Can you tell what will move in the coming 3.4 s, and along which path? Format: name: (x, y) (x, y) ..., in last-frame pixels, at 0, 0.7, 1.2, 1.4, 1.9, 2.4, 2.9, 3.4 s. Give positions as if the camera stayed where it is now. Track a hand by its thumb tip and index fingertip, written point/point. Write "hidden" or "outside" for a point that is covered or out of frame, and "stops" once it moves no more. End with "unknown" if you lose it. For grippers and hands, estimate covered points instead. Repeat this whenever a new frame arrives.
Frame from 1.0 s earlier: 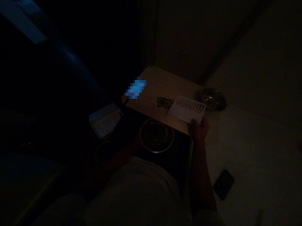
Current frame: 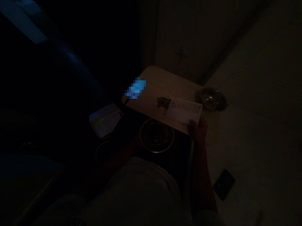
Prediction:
white slotted plastic scraper: (184, 111) (186, 109) (182, 111) (181, 111) (179, 114) (177, 117) (189, 109) (187, 110)
right hand: (191, 120)/(193, 117) (192, 119)/(193, 116) (189, 120)/(190, 117) (188, 120)/(189, 117) (186, 121)/(186, 120) (185, 122)/(184, 121) (195, 120)/(196, 117) (193, 119)/(194, 117)

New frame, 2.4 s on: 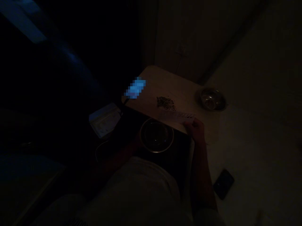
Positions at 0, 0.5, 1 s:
white slotted plastic scraper: (177, 117) (189, 109) (186, 110)
right hand: (185, 122)/(184, 121) (195, 119)/(196, 116) (193, 119)/(193, 117)

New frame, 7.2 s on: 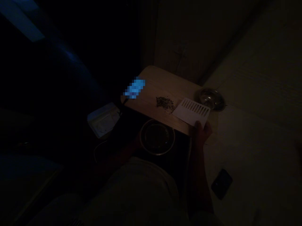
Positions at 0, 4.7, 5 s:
white slotted plastic scraper: (192, 112) (193, 104) (193, 104)
right hand: (199, 122)/(199, 120) (198, 112)/(199, 111) (198, 113)/(199, 111)

